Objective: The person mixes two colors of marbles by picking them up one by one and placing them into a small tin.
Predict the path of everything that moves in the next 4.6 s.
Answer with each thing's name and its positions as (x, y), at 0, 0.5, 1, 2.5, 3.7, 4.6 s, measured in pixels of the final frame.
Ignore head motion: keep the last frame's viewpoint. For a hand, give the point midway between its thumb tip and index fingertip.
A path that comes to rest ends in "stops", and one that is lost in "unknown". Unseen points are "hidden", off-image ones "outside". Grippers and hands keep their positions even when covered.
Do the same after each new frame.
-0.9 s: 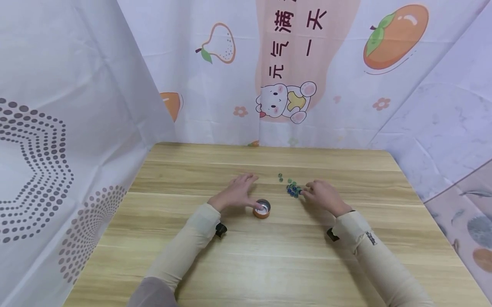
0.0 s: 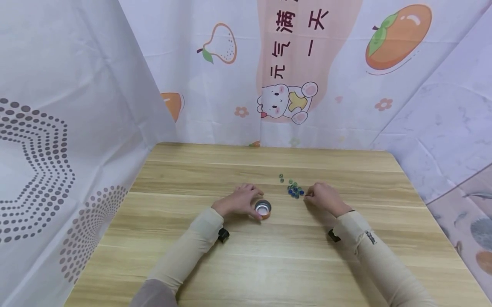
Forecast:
small round orange tin: (263, 209) (263, 207) (265, 206) (269, 196) stops
green glass marble: hidden hidden (305, 195) (304, 195) (296, 190) (289, 188)
left hand: (262, 209) (262, 209) (264, 209) (269, 198) stops
right hand: (306, 199) (306, 198) (306, 198) (305, 198) (297, 193) (290, 192)

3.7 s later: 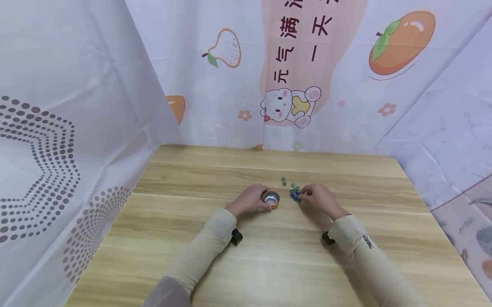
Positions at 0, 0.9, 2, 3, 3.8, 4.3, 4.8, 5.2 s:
green glass marble: (298, 194) (291, 192) (280, 196) stops
right hand: (300, 197) (292, 195) (279, 199) stops

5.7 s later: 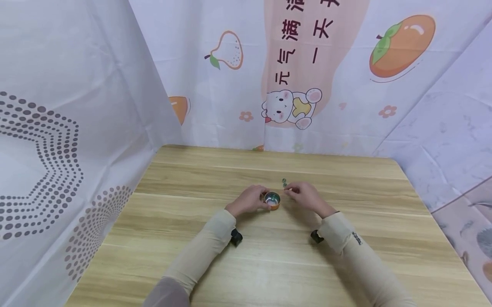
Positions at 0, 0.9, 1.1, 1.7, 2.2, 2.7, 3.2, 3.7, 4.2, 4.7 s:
blue glass marble: hidden hidden hidden (302, 195) (302, 195) (302, 196) (303, 195) (301, 193) (297, 191) (293, 191)
right hand: (284, 192) (299, 192) (301, 195) (304, 200) (303, 200) (304, 200) (304, 199) (302, 196) (298, 194) (294, 193)

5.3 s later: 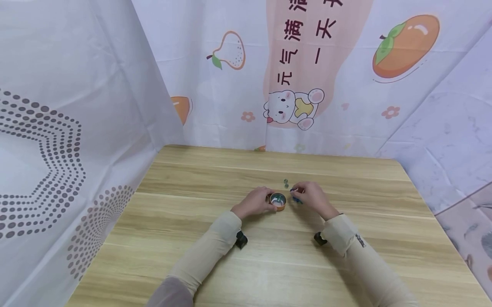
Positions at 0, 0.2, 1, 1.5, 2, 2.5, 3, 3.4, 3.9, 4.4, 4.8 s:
blue glass marble: (291, 190) (291, 192) (284, 196) (285, 198) (284, 198) (279, 205) hidden hidden hidden hidden hidden
right hand: (291, 194) (290, 194) (284, 200) (283, 203) (283, 202) (284, 203) (293, 195) (299, 191) (303, 192) stops

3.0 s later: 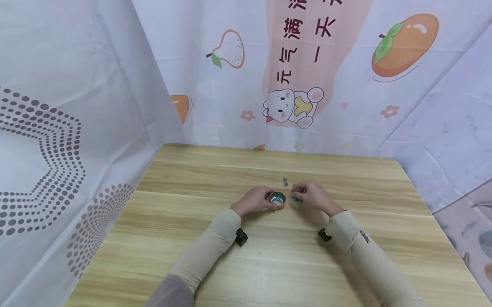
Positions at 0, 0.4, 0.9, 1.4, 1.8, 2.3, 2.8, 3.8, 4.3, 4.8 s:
right hand: (292, 194) (298, 189) (302, 190) (303, 194) (303, 193) (302, 195) (303, 195) (301, 191) (298, 192) (293, 194)

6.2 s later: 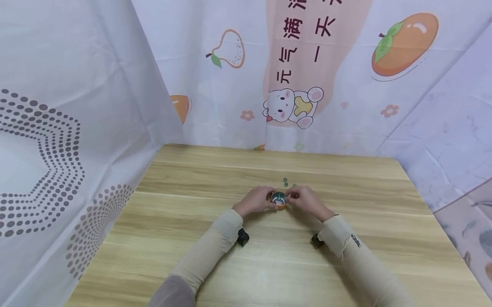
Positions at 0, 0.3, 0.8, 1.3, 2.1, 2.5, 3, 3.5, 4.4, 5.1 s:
right hand: (285, 200) (283, 200) (283, 202) (284, 201) (295, 185) (301, 186) stops

